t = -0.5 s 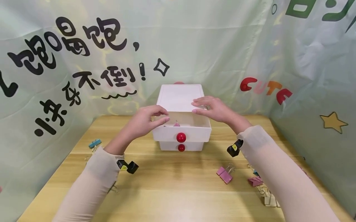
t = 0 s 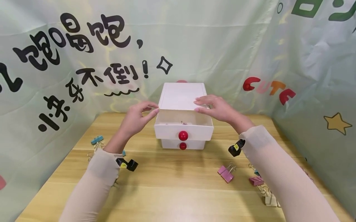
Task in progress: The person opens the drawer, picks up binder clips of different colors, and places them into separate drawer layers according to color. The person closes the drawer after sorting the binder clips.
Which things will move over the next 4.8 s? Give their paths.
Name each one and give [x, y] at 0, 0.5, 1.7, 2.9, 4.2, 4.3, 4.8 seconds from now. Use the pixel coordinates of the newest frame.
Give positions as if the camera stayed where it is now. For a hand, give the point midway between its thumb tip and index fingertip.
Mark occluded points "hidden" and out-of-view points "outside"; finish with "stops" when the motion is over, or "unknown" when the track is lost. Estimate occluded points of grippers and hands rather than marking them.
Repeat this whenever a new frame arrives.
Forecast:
left hand: [161, 110] [161, 100] [175, 102] stops

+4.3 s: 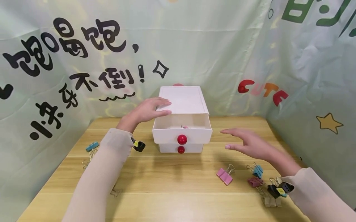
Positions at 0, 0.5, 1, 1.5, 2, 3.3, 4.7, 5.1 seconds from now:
pink binder clip: [225, 176] [225, 176] [225, 176] [224, 177] [225, 177] [225, 160] [221, 129] [210, 124]
right hand: [227, 140] [227, 155] [227, 172] [226, 178] [225, 179] [226, 162] [223, 132] [213, 127]

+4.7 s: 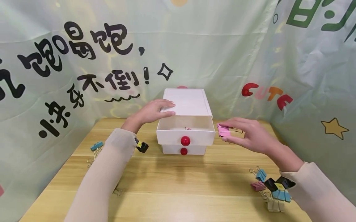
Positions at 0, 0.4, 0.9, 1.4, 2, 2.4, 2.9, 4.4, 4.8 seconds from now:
pink binder clip: [224, 131] [213, 126] [205, 122] [198, 122] [199, 129] stops
right hand: [226, 134] [216, 129] [206, 123] [199, 123] [202, 123] [217, 124] [232, 133] [259, 177] [262, 183]

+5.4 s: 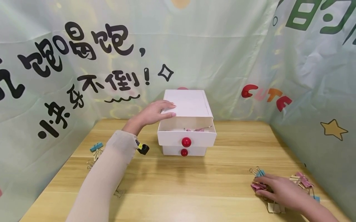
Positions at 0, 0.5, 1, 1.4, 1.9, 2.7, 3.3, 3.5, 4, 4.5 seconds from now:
pink binder clip: [258, 186] [256, 184] [253, 183] [250, 179] [250, 171] [240, 150] [235, 139] [234, 135] [220, 128] [209, 122]
right hand: [258, 190] [253, 188] [251, 186] [251, 181] [251, 174] [242, 153] [238, 142] [236, 138] [222, 130] [210, 124]

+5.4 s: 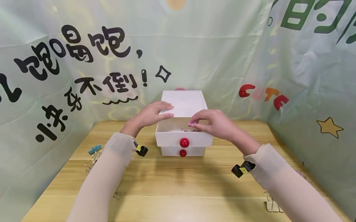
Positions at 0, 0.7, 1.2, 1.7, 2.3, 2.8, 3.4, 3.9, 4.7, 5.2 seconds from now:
right hand: [194, 127] [199, 126] [203, 131] [198, 147] [221, 154] [244, 155] [273, 160] [289, 166] [309, 167] [308, 175]

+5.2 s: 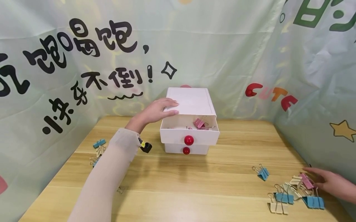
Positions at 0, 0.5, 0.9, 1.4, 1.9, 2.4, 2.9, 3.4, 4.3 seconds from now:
pink binder clip: [307, 181] [301, 179] [301, 178] [302, 171] [299, 163] [296, 155] [285, 147] [272, 139] [244, 125]
pale yellow binder clip: [296, 181] [290, 178] [289, 177] [282, 171] [270, 166] stops
right hand: [315, 179] [308, 179] [304, 180] [303, 171] [299, 162] [294, 154] [282, 146] [269, 139] [241, 127]

